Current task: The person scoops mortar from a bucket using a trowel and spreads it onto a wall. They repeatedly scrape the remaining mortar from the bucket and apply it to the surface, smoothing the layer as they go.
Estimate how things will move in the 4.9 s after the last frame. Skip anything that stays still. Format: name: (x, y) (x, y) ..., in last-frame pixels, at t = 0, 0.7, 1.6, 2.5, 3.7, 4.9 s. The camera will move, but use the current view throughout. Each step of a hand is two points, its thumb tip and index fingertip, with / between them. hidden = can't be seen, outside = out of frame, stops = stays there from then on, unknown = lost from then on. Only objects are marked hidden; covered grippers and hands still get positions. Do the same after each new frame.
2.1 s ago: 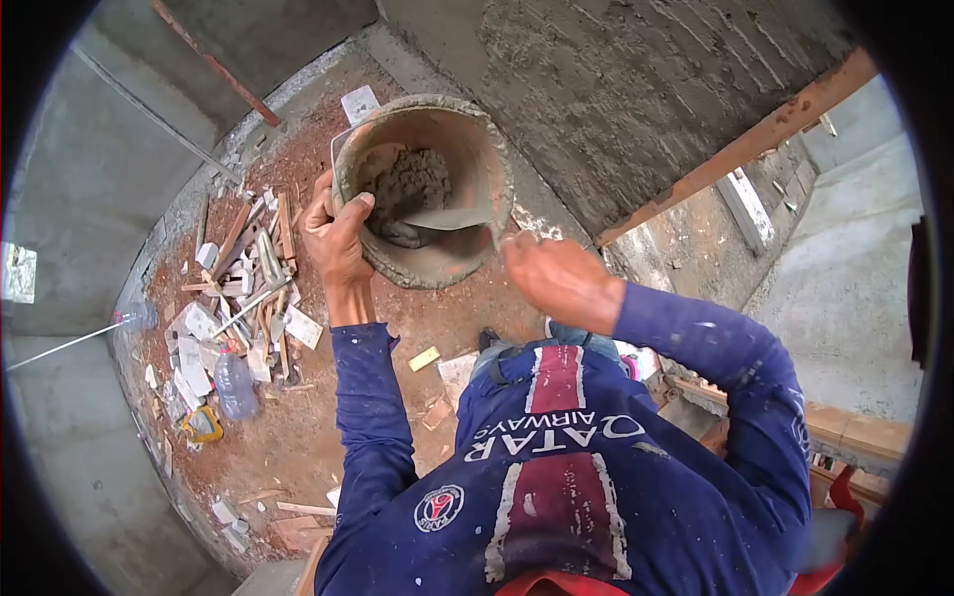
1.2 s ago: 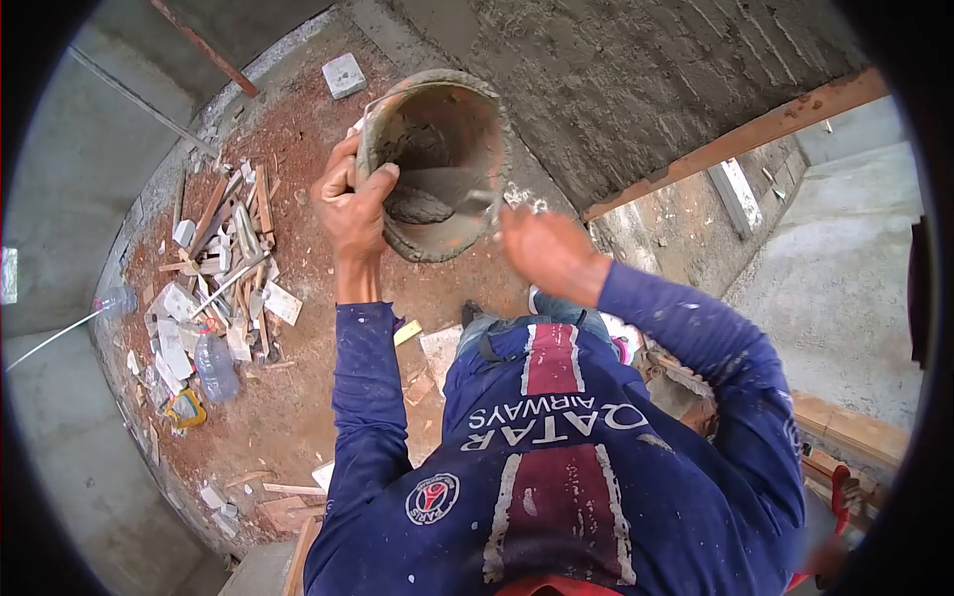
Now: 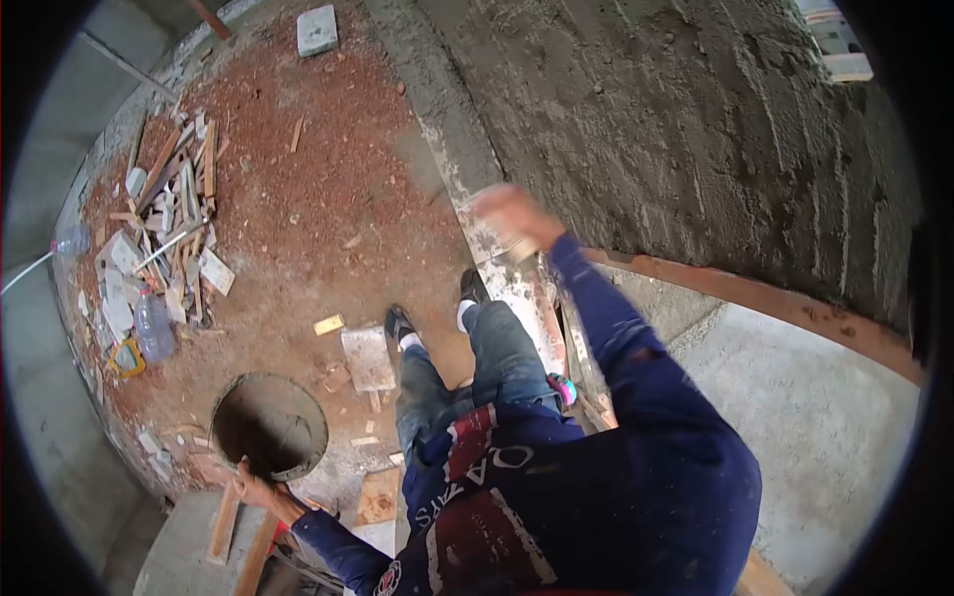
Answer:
mortar-coated plastic bucket: (270, 426) (319, 255) (227, 290) (315, 158) (270, 332) (294, 193)
steel trowel with wooden handle: (459, 201) (410, 251) (237, 297) (388, 168) (624, 227) (307, 238)
left hand: (243, 456)/(239, 453) (286, 259)/(280, 250) (194, 316)/(184, 305) (289, 156)/(294, 143) (232, 356)/(223, 345) (244, 191)/(251, 170)
right hand: (492, 229)/(479, 225) (447, 293)/(456, 279) (278, 310)/(290, 294) (404, 211)/(411, 203) (636, 268)/(624, 256) (316, 299)/(328, 282)

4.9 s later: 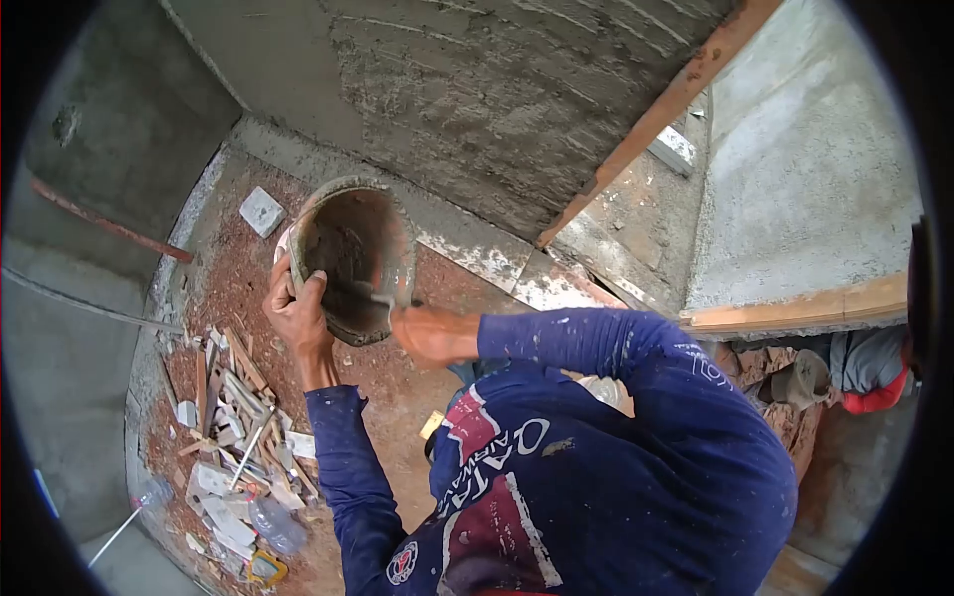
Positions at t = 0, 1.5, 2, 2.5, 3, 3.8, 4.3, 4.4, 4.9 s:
mortar-coated plastic bucket: (352, 261) (258, 189) (275, 172) (341, 146) (305, 143) (294, 137) (314, 120) (305, 106) (287, 100)
steel trowel with wooden handle: (376, 301) (435, 249) (313, 109) (364, 188) (268, 141) (377, 52) (321, 144) (327, 143) (261, 92)
left hand: (316, 277)/(313, 263) (237, 162)/(248, 153) (280, 132)/(291, 127) (336, 131)/(333, 125) (309, 110)/(321, 109) (294, 107)/(308, 104) (319, 97)/(317, 94) (308, 87)/(306, 84) (288, 72)/(293, 68)
right hand: (409, 340)/(410, 324) (396, 199)/(419, 203) (309, 140)/(321, 137) (317, 203)/(329, 211) (245, 148)/(255, 145) (337, 76)/(362, 71) (289, 168)/(303, 162) (294, 165)/(304, 163) (238, 100)/(245, 103)

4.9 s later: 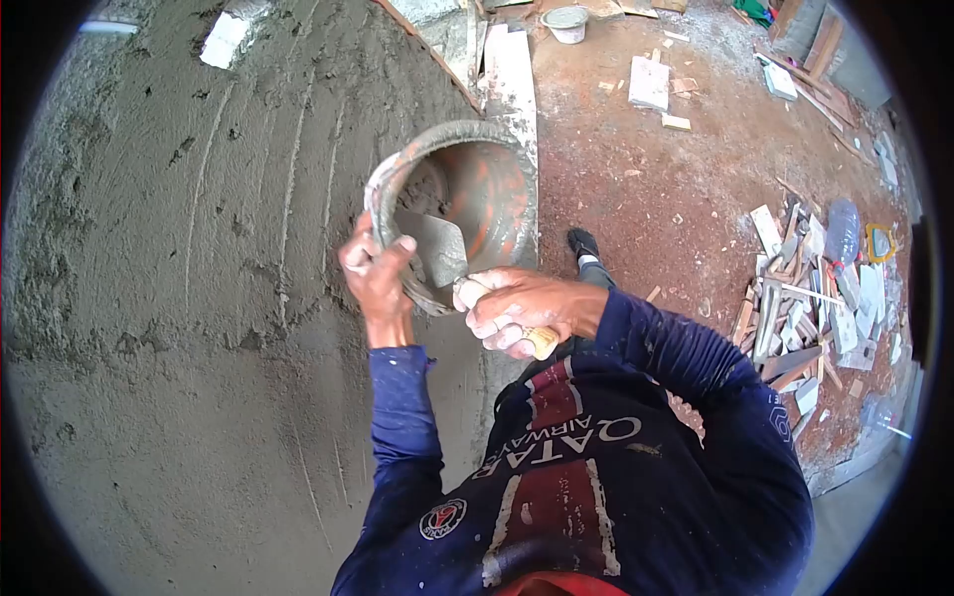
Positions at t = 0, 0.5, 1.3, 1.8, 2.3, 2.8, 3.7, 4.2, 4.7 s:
mortar-coated plastic bucket: (455, 216) (451, 269) (470, 261) (429, 215) (445, 199) (445, 187) (455, 190) (469, 311) (498, 324)
steel trowel with wooden handle: (452, 271) (506, 96) (543, 269) (469, 210) (482, 225) (506, 195) (464, 247) (499, 117) (417, 286)
left hand: (405, 247)/(395, 244) (410, 294)/(402, 284) (431, 285)/(421, 265) (368, 251)/(356, 225) (384, 229)/(370, 197) (389, 215)/(380, 195) (404, 221)/(392, 216) (429, 330)/(421, 318) (461, 373)/(458, 366)
right hand: (474, 322)/(475, 311) (489, 157)/(481, 134) (559, 300)/(559, 300) (516, 273)/(517, 259) (529, 254)/(532, 237) (551, 240)/(545, 209) (490, 293)/(486, 290) (476, 181)/(475, 158) (452, 335)/(439, 311)

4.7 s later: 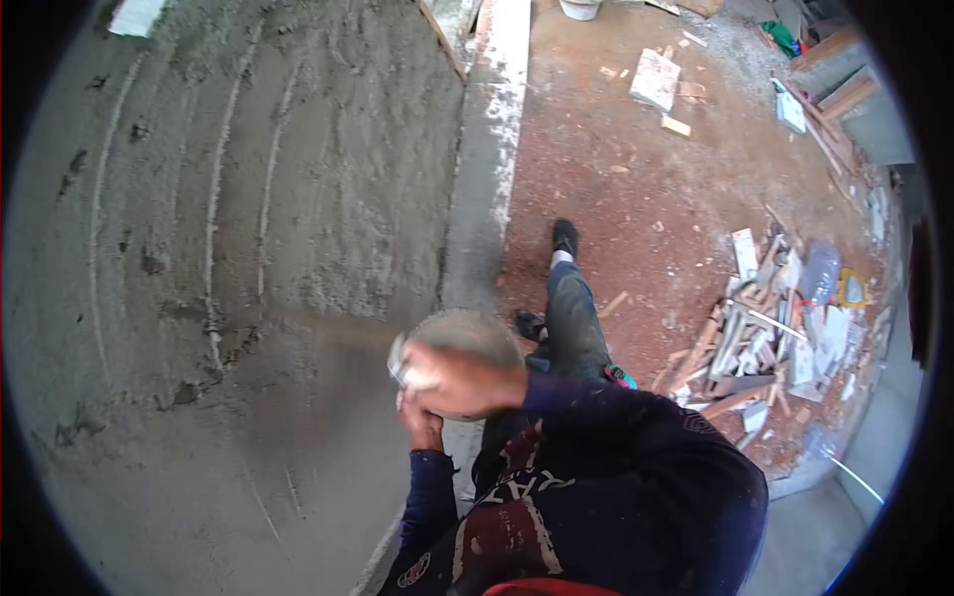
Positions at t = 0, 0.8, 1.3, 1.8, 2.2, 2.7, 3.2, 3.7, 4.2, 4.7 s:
mortar-coated plastic bucket: (462, 340) (535, 258) (555, 253) (553, 231) (546, 218) (539, 180) (527, 190) (548, 225) (552, 227) (556, 234)
steel trowel with wooden handle: (380, 335) (521, 74) (512, 36) (498, 68) (499, 76) (518, 72) (499, 75) (491, 159) (489, 126) (506, 117)
left hand: (420, 393)/(416, 384) (512, 278)/(504, 280) (529, 263)/(534, 274) (530, 248)/(523, 251) (521, 233)/(514, 238) (517, 194)/(515, 195) (510, 210)/(505, 213) (529, 244)/(524, 245) (532, 247)/(528, 246) (535, 255)/(531, 253)
right hand: (423, 400)/(406, 367) (528, 84)/(535, 83) (518, 40)/(526, 38) (506, 66)/(511, 66) (507, 76)/(513, 77) (532, 78)/(537, 80) (511, 87)/(514, 83) (510, 166)/(508, 162) (509, 135)/(502, 128) (519, 132)/(518, 128)

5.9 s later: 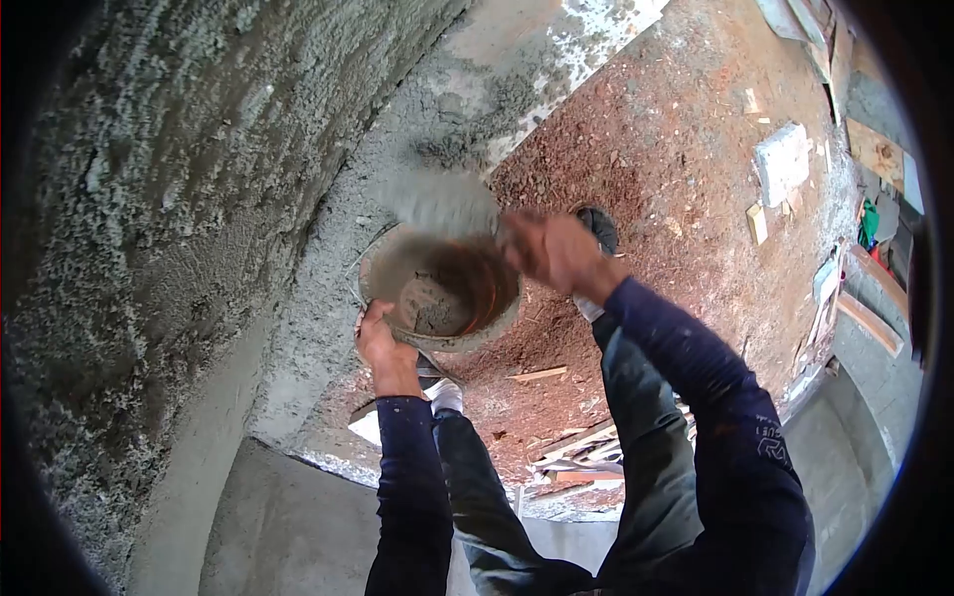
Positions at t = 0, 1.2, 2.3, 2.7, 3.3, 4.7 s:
mortar-coated plastic bucket: (440, 283) (444, 361) (423, 312) (414, 301) (421, 349) (411, 318)
steel trowel with wooden handle: (474, 212) (477, 101) (459, 171) (480, 150) (552, 84) (437, 262)
left hand: (386, 303)/(379, 292) (404, 403)/(397, 390) (381, 349)/(375, 335) (374, 343)/(369, 329) (384, 391)/(377, 374) (374, 357)/(370, 344)
right hand: (512, 241)/(507, 217) (498, 131)/(489, 115) (486, 211)/(489, 196) (502, 199)/(506, 193) (543, 143)/(548, 139) (470, 299)/(471, 275)

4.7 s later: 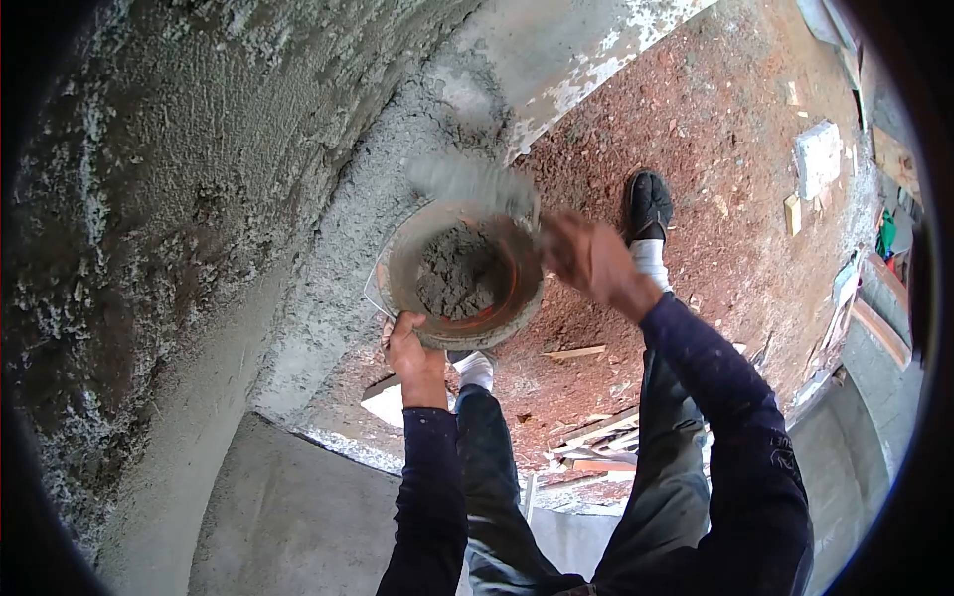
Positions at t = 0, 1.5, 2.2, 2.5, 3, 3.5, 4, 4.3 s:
mortar-coated plastic bucket: (461, 273) (446, 274) (434, 307) (434, 322) (442, 312) (438, 318) (412, 306) (391, 300)
steel trowel with wooden handle: (510, 200) (492, 130) (511, 64) (516, 76) (467, 114) (459, 127) (442, 186) (428, 291)
left hand: (415, 316)/(409, 301) (405, 325)/(398, 307) (392, 359)/(384, 343) (394, 372)/(386, 353) (400, 366)/(393, 349) (398, 369)/(389, 358) (376, 353)/(370, 340) (354, 345)/(348, 331)
right hand: (547, 244)/(547, 218) (515, 173)/(518, 160) (525, 98)/(533, 111) (516, 123)/(526, 115) (482, 149)/(494, 147) (467, 173)/(470, 152) (460, 233)/(466, 213) (446, 336)/(454, 308)

